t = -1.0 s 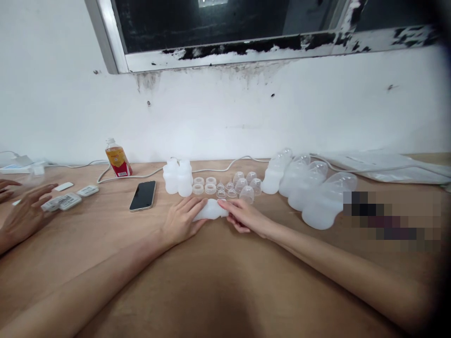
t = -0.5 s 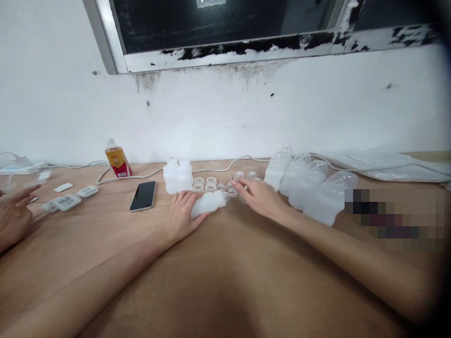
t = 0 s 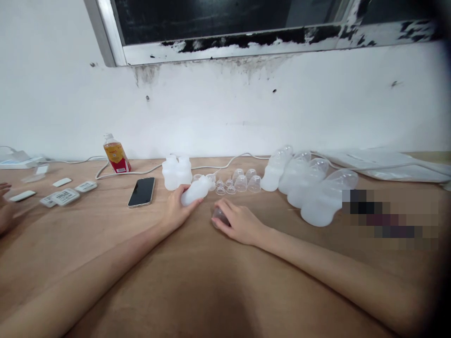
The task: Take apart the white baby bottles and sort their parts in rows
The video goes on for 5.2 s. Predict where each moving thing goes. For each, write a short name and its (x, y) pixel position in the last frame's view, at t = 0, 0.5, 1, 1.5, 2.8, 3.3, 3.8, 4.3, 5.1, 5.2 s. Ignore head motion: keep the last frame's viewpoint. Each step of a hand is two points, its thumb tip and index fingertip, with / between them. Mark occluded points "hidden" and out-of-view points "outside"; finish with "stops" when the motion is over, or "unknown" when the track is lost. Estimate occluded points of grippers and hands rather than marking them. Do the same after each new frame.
white baby bottle: (196, 192) (196, 193) (200, 197) (204, 202) (207, 218) (281, 190) stops
clear dome cap: (219, 215) (230, 196) (240, 189) (229, 194) (240, 192) (285, 162) (288, 163) (292, 165) stops
left hand: (201, 199)/(194, 189) (201, 200)/(194, 191) (204, 205)/(198, 192) (207, 212)/(204, 195) (211, 213)/(217, 219) (207, 203)/(205, 198) (209, 210)/(207, 204) (203, 229)/(209, 202) stops
right hand: (216, 218)/(215, 208) (235, 190)/(231, 193) (246, 180)/(241, 186) (224, 200)/(223, 189) (230, 215)/(227, 187) (279, 184)/(279, 170) (281, 177)/(287, 164) (219, 217)/(212, 194) (216, 229)/(210, 208) (216, 228)/(210, 208)

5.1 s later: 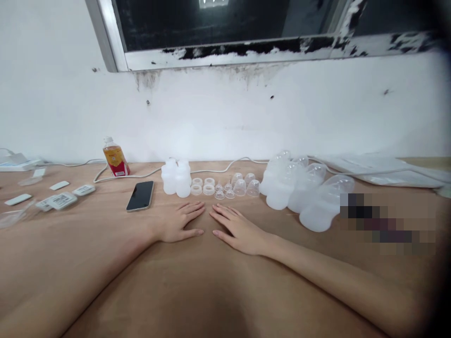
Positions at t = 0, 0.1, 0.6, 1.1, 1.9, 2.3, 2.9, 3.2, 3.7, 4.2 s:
translucent screw collar ring: (209, 190) (209, 190) (209, 190) (208, 186) (199, 192) (203, 198) (207, 202) (208, 204) (213, 207) (213, 207)
clear silicone nipple: (220, 193) (220, 193) (220, 193) (219, 189) (217, 206) (223, 193) (219, 197) (212, 203) stops
left hand: (200, 230)/(206, 204) (200, 230)/(206, 204) (200, 230)/(206, 205) (213, 205)/(213, 189) (203, 200)/(201, 187) (206, 205)/(202, 192) (209, 210)/(207, 196) (210, 211)/(211, 197) (213, 210)/(214, 200) (211, 210)/(211, 204)
right hand: (214, 230)/(208, 209) (215, 229)/(208, 209) (215, 229)/(208, 209) (217, 193)/(218, 183) (217, 210)/(215, 203) (224, 198)/(220, 188) (223, 202)/(218, 187) (218, 209)/(209, 195) (215, 203)/(211, 199) (216, 209)/(209, 202)

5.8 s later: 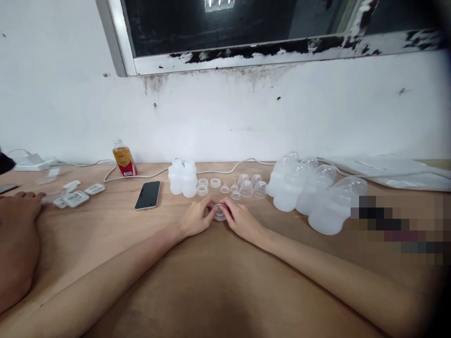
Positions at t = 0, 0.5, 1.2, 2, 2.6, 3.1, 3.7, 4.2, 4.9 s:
white baby bottle: (189, 183) (189, 183) (189, 183) (189, 183) (189, 183) (189, 176) (205, 199) (213, 198) (209, 203)
translucent screw collar ring: (219, 213) (219, 213) (219, 210) (220, 209) (220, 210) (220, 210) (226, 201) (229, 195) (224, 202)
clear silicone nipple: (219, 210) (219, 210) (219, 209) (220, 209) (220, 209) (221, 208) (226, 200) (232, 195) (230, 202)
left hand: (217, 209)/(219, 208) (215, 210)/(217, 209) (215, 213)/(219, 208) (215, 211)/(219, 207) (216, 214)/(220, 209) (205, 187)/(201, 174) (211, 203)/(204, 183) (217, 210)/(213, 190) (212, 215)/(210, 196)
right hand: (222, 208)/(217, 207) (222, 210)/(218, 210) (223, 214)/(217, 208) (224, 213)/(216, 206) (224, 214)/(219, 212) (224, 208)/(214, 203) (227, 195)/(225, 194) (232, 196)/(230, 186) (224, 202)/(225, 201)

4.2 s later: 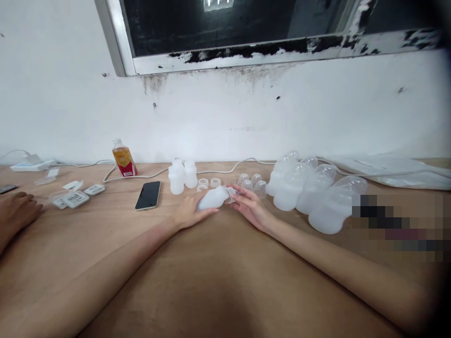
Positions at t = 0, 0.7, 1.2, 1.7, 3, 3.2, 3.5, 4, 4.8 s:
white baby bottle: (213, 198) (209, 203) (210, 202) (212, 206) (203, 193) (204, 193) (204, 194) (209, 199) (215, 208)
clear dome cap: (261, 189) (261, 189) (261, 189) (261, 189) (255, 191) (238, 201) (230, 203) (243, 189) (233, 201)
translucent screw collar ring: (229, 195) (224, 202) (224, 200) (226, 205) (214, 184) (215, 185) (215, 187) (221, 194) (226, 204)
clear silicone nipple: (232, 194) (231, 201) (232, 200) (232, 205) (218, 182) (219, 182) (219, 184) (227, 190) (232, 202)
left hand: (217, 210)/(214, 190) (212, 215)/(211, 196) (212, 212)/(211, 194) (214, 217)/(213, 199) (208, 201)/(201, 191) (209, 201)/(203, 192) (209, 202)/(204, 190) (212, 209)/(207, 193) (220, 222)/(215, 210)
right hand: (233, 196)/(230, 186) (224, 202)/(226, 201) (226, 205)/(221, 197) (226, 215)/(219, 199) (250, 195)/(256, 191) (231, 207)/(235, 200) (231, 204)/(228, 199) (252, 185)/(248, 183) (233, 207)/(227, 196)

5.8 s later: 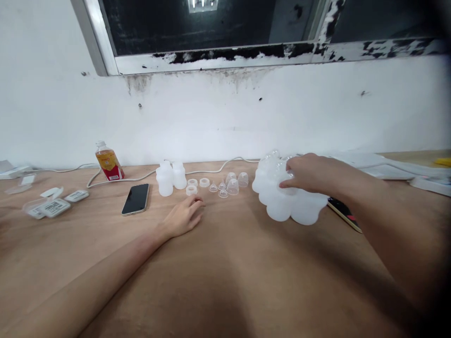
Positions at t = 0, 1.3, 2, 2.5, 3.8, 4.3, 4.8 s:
clear dome cap: (288, 172) (296, 175) stops
translucent screw collar ring: (191, 191) (191, 191) (191, 191) (202, 208) (199, 206) (204, 207) (208, 207)
clear silicone nipple: (223, 192) (223, 192) (222, 192) (223, 193) (214, 202) (210, 205) (211, 205)
left hand: (201, 214)/(207, 207) (206, 230)/(209, 206) (200, 206)/(200, 194) (205, 213)/(208, 200) (201, 215)/(202, 200) (209, 213)/(209, 200) (208, 215)/(212, 199)
right hand: (276, 181)/(293, 176) (212, 227)/(204, 213) (222, 195)/(222, 185) (223, 191)/(222, 192) (218, 204)/(211, 200) (211, 210)/(203, 205) (210, 208)/(208, 204)

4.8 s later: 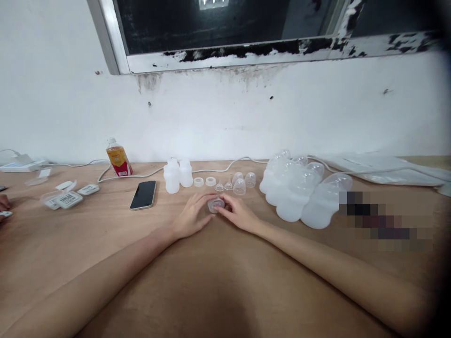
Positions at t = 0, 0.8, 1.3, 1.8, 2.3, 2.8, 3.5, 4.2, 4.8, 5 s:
left hand: (214, 214)/(219, 198) (212, 208)/(213, 206) (211, 211)/(212, 208) (213, 210)/(213, 209) (215, 209)/(216, 205) (212, 209)/(216, 204) (213, 210)/(215, 201) (212, 210)/(218, 203) (208, 206)/(212, 203) (207, 206)/(212, 203)

